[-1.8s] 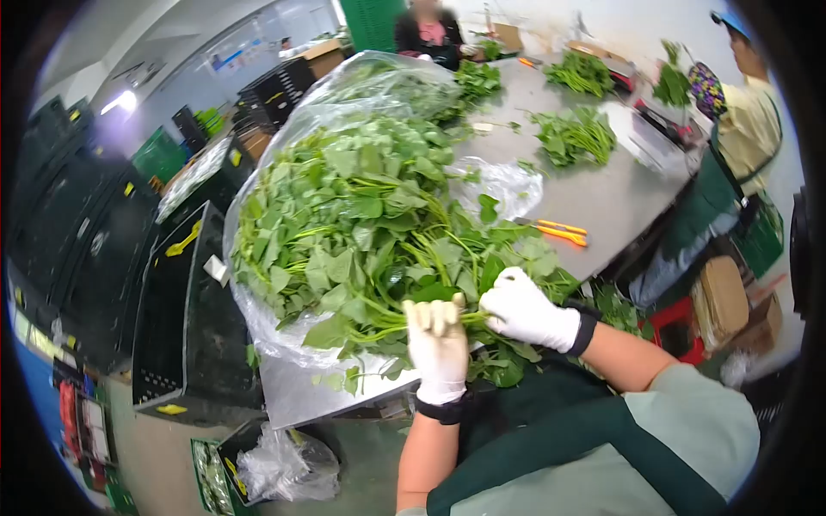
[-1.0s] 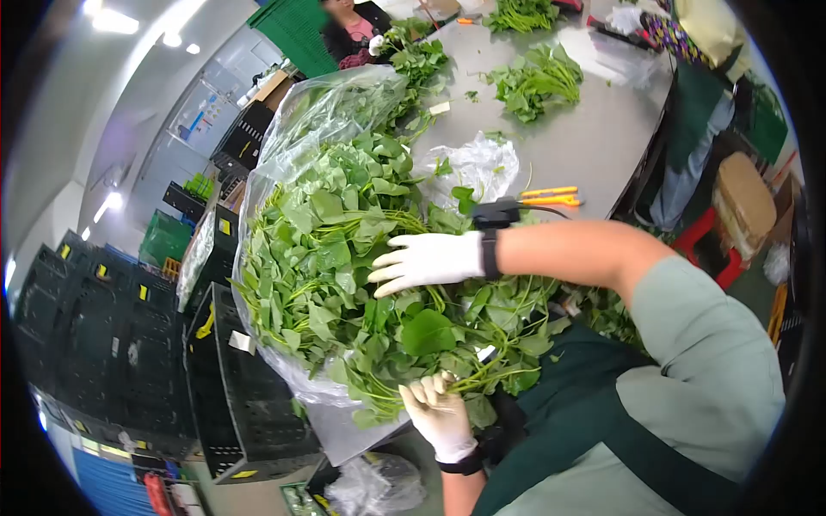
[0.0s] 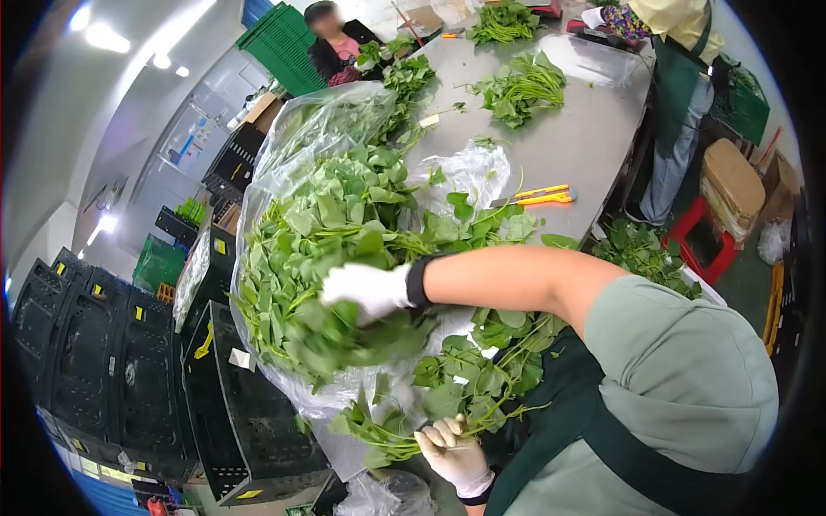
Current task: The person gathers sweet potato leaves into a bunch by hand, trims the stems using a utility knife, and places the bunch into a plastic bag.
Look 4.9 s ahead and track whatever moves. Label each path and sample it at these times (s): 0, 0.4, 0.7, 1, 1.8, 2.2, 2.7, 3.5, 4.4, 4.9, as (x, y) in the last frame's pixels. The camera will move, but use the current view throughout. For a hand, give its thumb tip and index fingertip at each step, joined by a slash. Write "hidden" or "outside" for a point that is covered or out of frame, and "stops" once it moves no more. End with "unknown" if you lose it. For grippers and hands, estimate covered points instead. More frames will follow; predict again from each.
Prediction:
bunch of sweet potato leaves: (426, 432) (424, 417) (418, 400) (422, 396) (434, 403) (420, 413) (422, 423) (402, 403) (373, 401) (361, 416)
left hand: (414, 434)/(440, 448) (419, 415)/(443, 430) (414, 400)/(438, 411) (423, 394)/(445, 406) (433, 394)/(457, 406) (418, 400)/(444, 397) (419, 421)/(424, 408) (398, 388)/(417, 387) (392, 381)/(397, 369) (364, 405)/(371, 394)
right hand: (353, 317)/(336, 305) (333, 197)/(342, 184) (390, 292)/(375, 283) (430, 327)/(407, 320) (470, 227)/(465, 218) (440, 255)/(436, 253) (429, 279)/(428, 282) (462, 370)/(461, 362) (414, 381)/(407, 371) (520, 266)/(523, 259)

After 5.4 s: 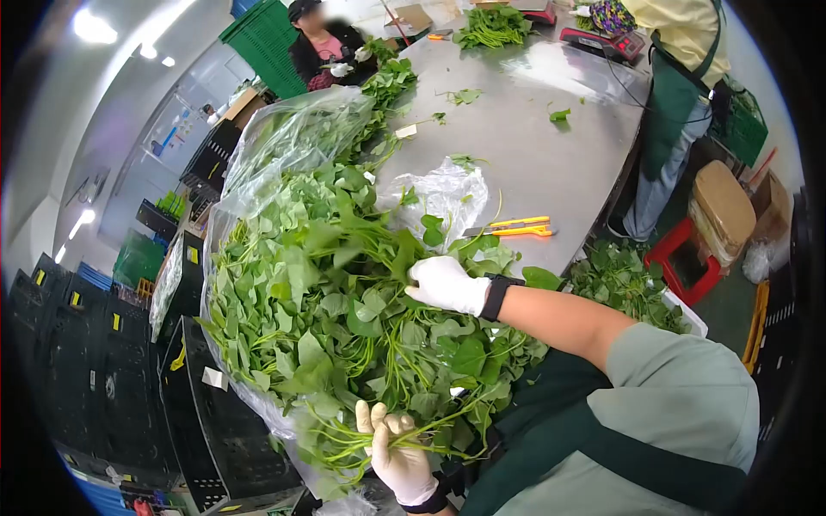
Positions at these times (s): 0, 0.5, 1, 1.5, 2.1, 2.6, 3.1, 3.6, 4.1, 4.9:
bunch of sweet potato leaves: (361, 439) (367, 417) (354, 421) (367, 423) (364, 384) (328, 400) (345, 403) (343, 376) (350, 372) (334, 425)
left hand: (376, 426)/(360, 402) (396, 399)/(385, 380) (374, 404)/(367, 387) (395, 399)/(386, 389) (383, 363)/(400, 353) (326, 385)/(338, 377) (357, 391)/(357, 377) (352, 357)/(360, 351) (361, 353)/(372, 341) (356, 401)/(365, 391)
right hand: (409, 294)/(420, 286) (420, 267)/(418, 274) (419, 300)/(408, 275) (422, 302)/(411, 278) (423, 370)/(431, 360) (506, 278)/(502, 267) (397, 302)/(392, 289) (401, 329)/(375, 320) (402, 332)/(387, 320) (430, 369)/(429, 358)

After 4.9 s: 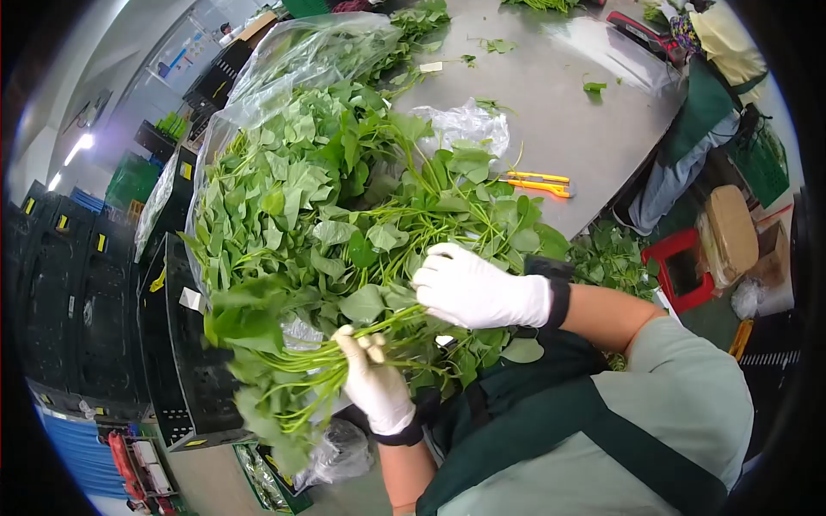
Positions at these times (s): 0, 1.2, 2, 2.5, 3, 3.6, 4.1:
bunch of sweet potato leaves: (314, 361) (347, 334) (334, 300) (307, 302) (335, 284) (334, 240) (331, 249)
left hand: (342, 336)/(353, 326) (366, 314)/(377, 321) (356, 275)/(367, 268) (323, 286)/(335, 278) (363, 272)/(367, 260) (377, 228)/(388, 223) (373, 237)/(379, 233)
right hand: (427, 310)/(429, 299) (415, 203)/(415, 194) (415, 269)/(412, 260) (458, 278)/(468, 267) (431, 190)/(433, 187) (415, 245)/(417, 234) (450, 232)/(448, 224)

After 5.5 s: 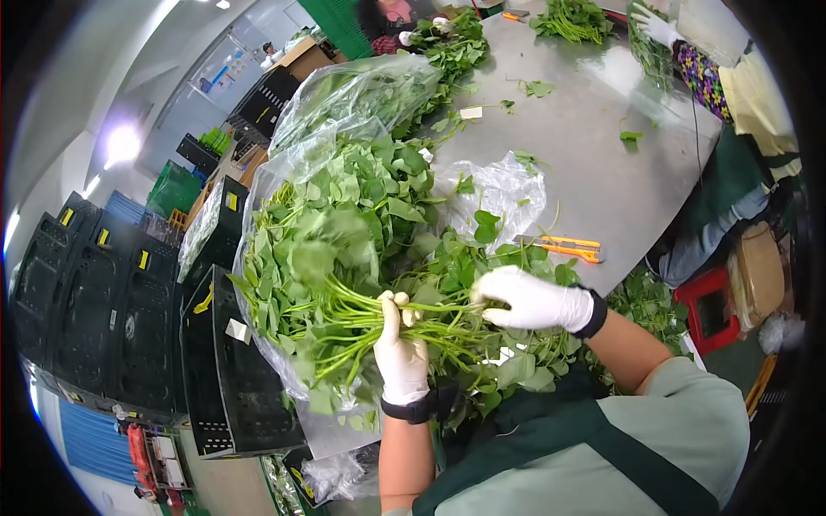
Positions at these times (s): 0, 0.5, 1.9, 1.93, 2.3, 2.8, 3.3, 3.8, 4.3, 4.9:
bunch of sweet potato leaves: (359, 322) (379, 313) (367, 329) (367, 330) (370, 326) (382, 324) (386, 329) (409, 327) (312, 376) (296, 412)
left hand: (384, 303)/(391, 293) (434, 306)/(418, 286) (416, 312)/(417, 293) (417, 312)/(416, 293) (422, 312)/(416, 296) (432, 309)/(435, 305) (434, 319)/(439, 316) (452, 323)/(459, 321) (300, 378)/(319, 381) (285, 416)/(297, 420)
right hand: (488, 312)/(481, 298) (400, 295)/(414, 275) (379, 310)/(382, 299) (379, 312)/(381, 302) (396, 318)/(396, 308) (394, 239)/(385, 222) (388, 218)/(394, 203) (433, 194)/(436, 191) (511, 250)/(514, 225) (508, 293)/(489, 264)

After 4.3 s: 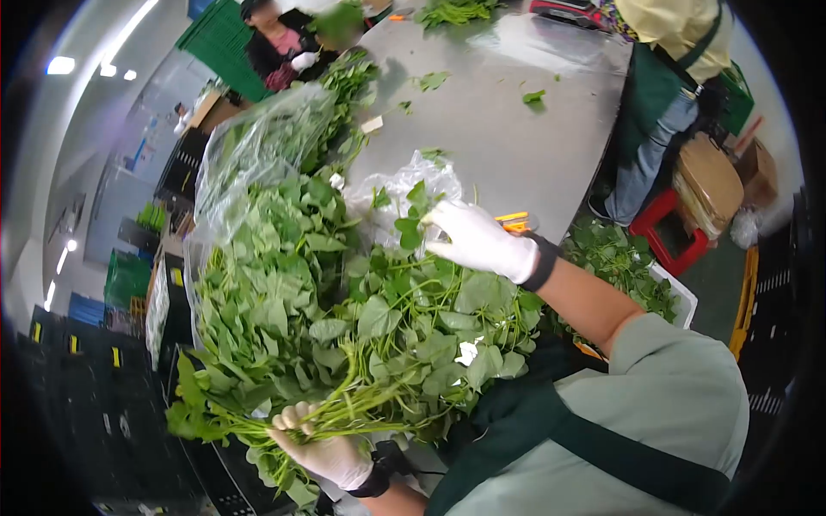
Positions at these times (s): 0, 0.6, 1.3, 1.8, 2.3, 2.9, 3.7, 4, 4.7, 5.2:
bunch of sweet potato leaves: (277, 426) (284, 462) (365, 348) (372, 344) (296, 448) (321, 424) (332, 399) (341, 401) (341, 394) (332, 408)
left hand: (269, 431)/(285, 429) (276, 468)/(287, 470) (381, 336)/(396, 330) (384, 330)/(399, 328) (301, 443)/(317, 445) (351, 410)/(362, 407) (353, 383)/(357, 362) (352, 383)/(364, 368) (349, 373)/(358, 368) (350, 391)/(346, 373)
right hand: (429, 250)/(426, 224) (447, 290)/(418, 268) (501, 253)/(490, 221) (520, 263)/(522, 250) (479, 265)/(477, 250) (411, 295)/(396, 277) (393, 332)/(374, 319) (395, 363)/(382, 354) (453, 337)/(434, 315) (392, 316)/(398, 322)

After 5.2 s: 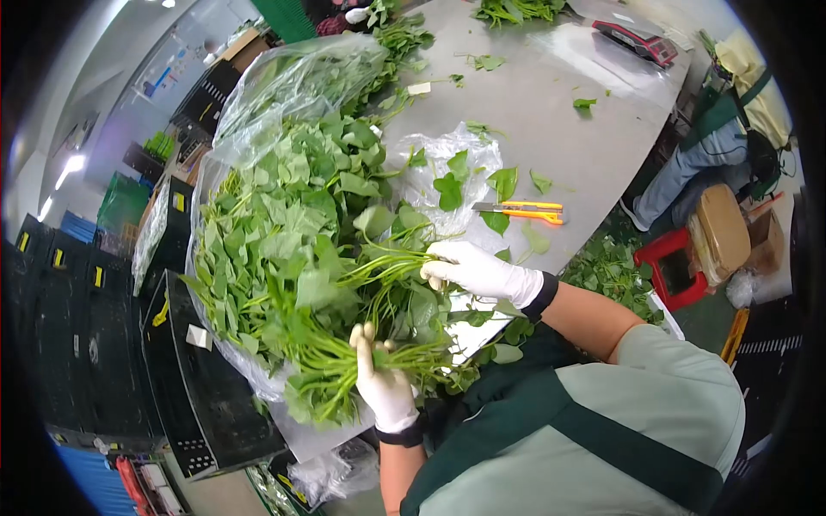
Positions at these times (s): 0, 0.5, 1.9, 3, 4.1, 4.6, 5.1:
bunch of sweet potato leaves: (336, 361) (345, 324) (347, 305) (350, 299) (282, 382) (301, 341) hidden
left hand: (361, 344)/(358, 325) (381, 313)/(383, 294) (380, 305)/(380, 290) (376, 300)/(380, 288) (321, 359)/(312, 338) (297, 366)/(312, 384) unknown
right hand: (426, 271)/(427, 280) (407, 285)/(411, 299) (403, 299)/(409, 284) (464, 267)/(459, 233) (432, 302)/(419, 261) (521, 233)/(521, 215) unknown

